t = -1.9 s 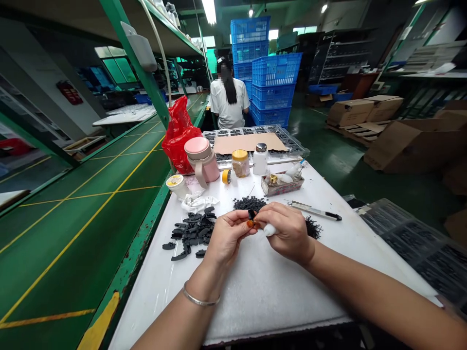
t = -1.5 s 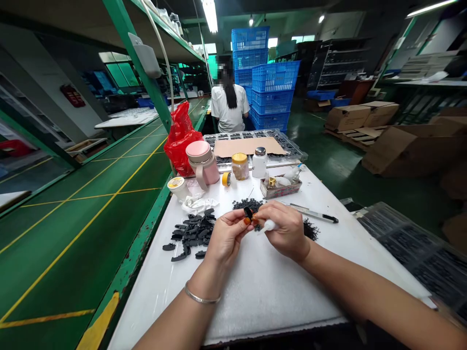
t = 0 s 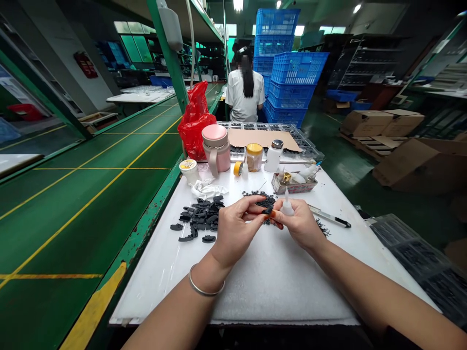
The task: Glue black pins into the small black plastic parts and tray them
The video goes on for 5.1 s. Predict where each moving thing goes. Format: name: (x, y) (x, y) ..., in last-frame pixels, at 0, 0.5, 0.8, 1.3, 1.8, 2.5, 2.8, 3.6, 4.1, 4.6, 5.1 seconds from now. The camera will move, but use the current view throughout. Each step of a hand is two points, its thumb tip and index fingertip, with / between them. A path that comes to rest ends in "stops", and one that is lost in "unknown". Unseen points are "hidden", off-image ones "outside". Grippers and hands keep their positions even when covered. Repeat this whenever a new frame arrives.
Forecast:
white squeeze glue bottle: (287, 206) (287, 204) (288, 207) (287, 207) (296, 198) (300, 211) (300, 218) (291, 220) (290, 215) (288, 210) (287, 213)
curved black plastic part: (268, 210) (267, 209) (265, 210) (265, 211) (241, 190) (257, 200) (260, 202) (266, 206) (267, 210) (267, 208) (271, 213)
left hand: (270, 215)/(265, 198) (271, 211)/(260, 193) (269, 211)/(258, 193) (270, 213)/(260, 195) (249, 197)/(240, 186) (260, 206)/(254, 194) (264, 208)/(257, 195) (269, 210)/(261, 197) (271, 215)/(264, 195) (271, 213)/(263, 201) (272, 215)/(268, 212)
right hand: (269, 214)/(274, 219) (268, 209)/(271, 216) (268, 211)/(270, 216) (269, 212)/(271, 218) (274, 203)/(279, 210) (278, 209)/(280, 220) (278, 212)/(280, 221) (275, 215)/(277, 220) (272, 213)/(275, 224) (270, 212)/(272, 219) (269, 217)/(272, 222)

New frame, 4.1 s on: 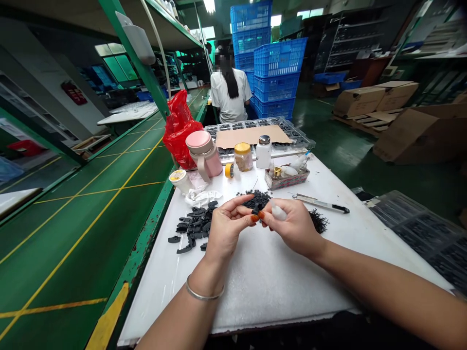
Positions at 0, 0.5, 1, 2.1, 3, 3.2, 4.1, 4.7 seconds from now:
white squeeze glue bottle: (279, 213) (272, 209) (271, 213) (284, 192) (279, 204) (285, 206) (278, 205) (276, 199)
left hand: (259, 216)/(252, 196) (258, 214)/(251, 202) (259, 216)/(257, 213) (252, 213)/(248, 210) (254, 212)/(250, 209) (256, 213)/(252, 210) (259, 212)/(252, 211) (253, 209)/(247, 210)
right hand: (260, 213)/(266, 224) (257, 214)/(262, 219) (256, 219)/(263, 223) (283, 197)/(294, 187) (258, 216)/(265, 224) (261, 216)/(264, 222) (260, 212)/(262, 218) (263, 204)/(265, 206)

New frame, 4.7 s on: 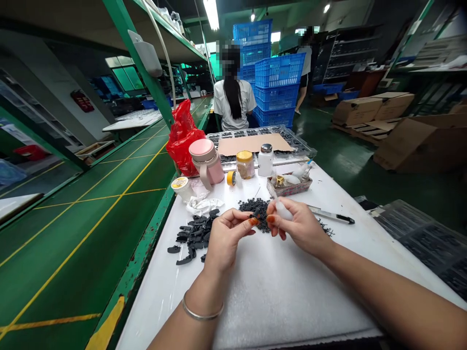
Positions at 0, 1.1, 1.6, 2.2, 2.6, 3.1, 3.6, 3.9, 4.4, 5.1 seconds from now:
white squeeze glue bottle: (282, 210) (281, 220) (270, 248) (284, 251) stops
curved black plastic part: (255, 217) (260, 218) (216, 198) (232, 202) (239, 208) (248, 213) (252, 214) (251, 213) (252, 213) (248, 213)
thin metal needle tool: (314, 207) (314, 207) (314, 207) (302, 203) (306, 202) (278, 218) (272, 218) (271, 218) (271, 219) (264, 216)
left hand: (257, 219)/(250, 220) (259, 220)/(254, 219) (216, 206)/(213, 204) (231, 210)/(229, 205) (243, 216)/(240, 209) (253, 220)/(249, 213) (256, 220)/(250, 214) (255, 220)/(249, 214) (256, 218)/(248, 212) (251, 218)/(245, 211)
right hand: (268, 214)/(269, 215) (267, 227)/(272, 233) (271, 256)/(277, 254) (310, 202)/(309, 205) (313, 201)/(311, 204) (288, 228)/(278, 224) (280, 231)/(271, 230) (280, 229)/(270, 228) (275, 220)/(271, 221) (273, 219)/(268, 224)

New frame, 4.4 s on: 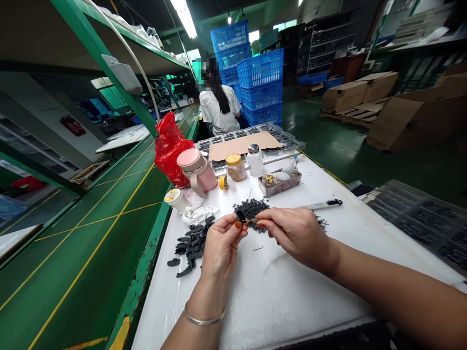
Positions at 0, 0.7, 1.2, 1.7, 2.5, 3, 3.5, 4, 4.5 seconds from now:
white squeeze glue bottle: (276, 251) (276, 251) (276, 251) (276, 251) (276, 251) (273, 255) (264, 242) (263, 247) (281, 223)
curved black plastic part: (242, 218) (237, 219) (239, 224) (238, 220) (218, 212) (215, 210) (201, 207) (205, 208) (245, 218)
thin metal needle tool: (252, 224) (250, 220) (248, 225) (249, 226) (298, 196) (299, 192) stops
thin black pin: (258, 249) (258, 249) (258, 249) (258, 249) (258, 249) (258, 249) (258, 249) (257, 252) (255, 231)
left hand: (245, 223)/(239, 217) (240, 224)/(234, 217) (241, 226)/(238, 220) (239, 222)/(234, 216) (223, 216)/(221, 215) (220, 214)/(217, 214) (207, 212)/(203, 213) (209, 214)/(206, 214) (247, 225)/(244, 219)
right hand: (261, 222)/(259, 223) (260, 221)/(258, 226) (253, 223)/(254, 239) (255, 227)/(262, 243) (301, 197)/(300, 196) (283, 259)/(274, 251) (262, 255)/(258, 247) (269, 243)/(261, 251) (259, 232)/(260, 225)

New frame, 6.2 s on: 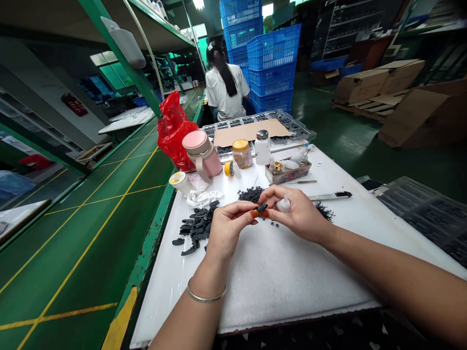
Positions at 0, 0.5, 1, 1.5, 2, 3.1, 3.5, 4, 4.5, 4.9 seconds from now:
white squeeze glue bottle: (284, 204) (281, 203) (285, 192) (287, 188) (284, 194) (279, 192) stops
curved black plastic part: (262, 208) (263, 208) (253, 206) (248, 203) (250, 205) (252, 211) stops
left hand: (259, 212)/(259, 207) (261, 213)/(260, 207) (253, 208)/(252, 205) (249, 207)/(244, 202) (250, 209)/(247, 202) (257, 213)/(256, 210) (258, 214)/(258, 211) unknown
right hand: (261, 213)/(261, 206) (261, 213)/(259, 206) (267, 199)/(274, 195) (271, 192)/(274, 187) (269, 199)/(273, 195) (282, 194)/(282, 190) (280, 197)/(281, 191) stops

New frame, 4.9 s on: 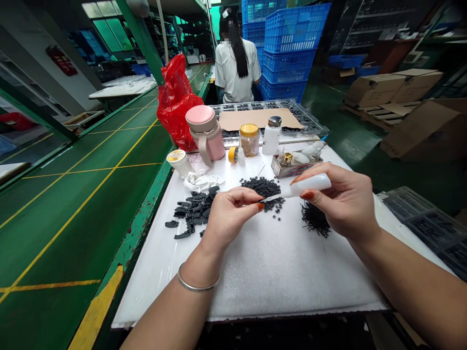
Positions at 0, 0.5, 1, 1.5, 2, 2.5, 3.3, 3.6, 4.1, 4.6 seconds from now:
white squeeze glue bottle: (309, 185) (310, 185) (309, 185) (317, 172) (294, 193) (293, 209) (320, 177) (316, 181) (313, 189) (310, 208)
curved black plastic part: (260, 202) (261, 202) (261, 202) (261, 201) (266, 200) (277, 211) (299, 189) (297, 194) (285, 202) (280, 211)
left hand: (266, 205)/(265, 202) (265, 205)/(265, 202) (266, 205)/(265, 202) (265, 206)/(263, 200) (267, 203)/(263, 196) (274, 211)/(273, 207) (273, 216)/(282, 218) (269, 217)/(278, 220) (273, 204)/(266, 206) (269, 203)/(265, 199)
right hand: (297, 190)/(298, 185) (297, 191)/(299, 185) (297, 191)/(299, 185) (314, 172)/(307, 171) (279, 195)/(278, 196) (275, 208)/(277, 219) (297, 185)/(300, 189) (293, 186)/(294, 195) (286, 195)/(293, 207) (284, 209)/(287, 216)

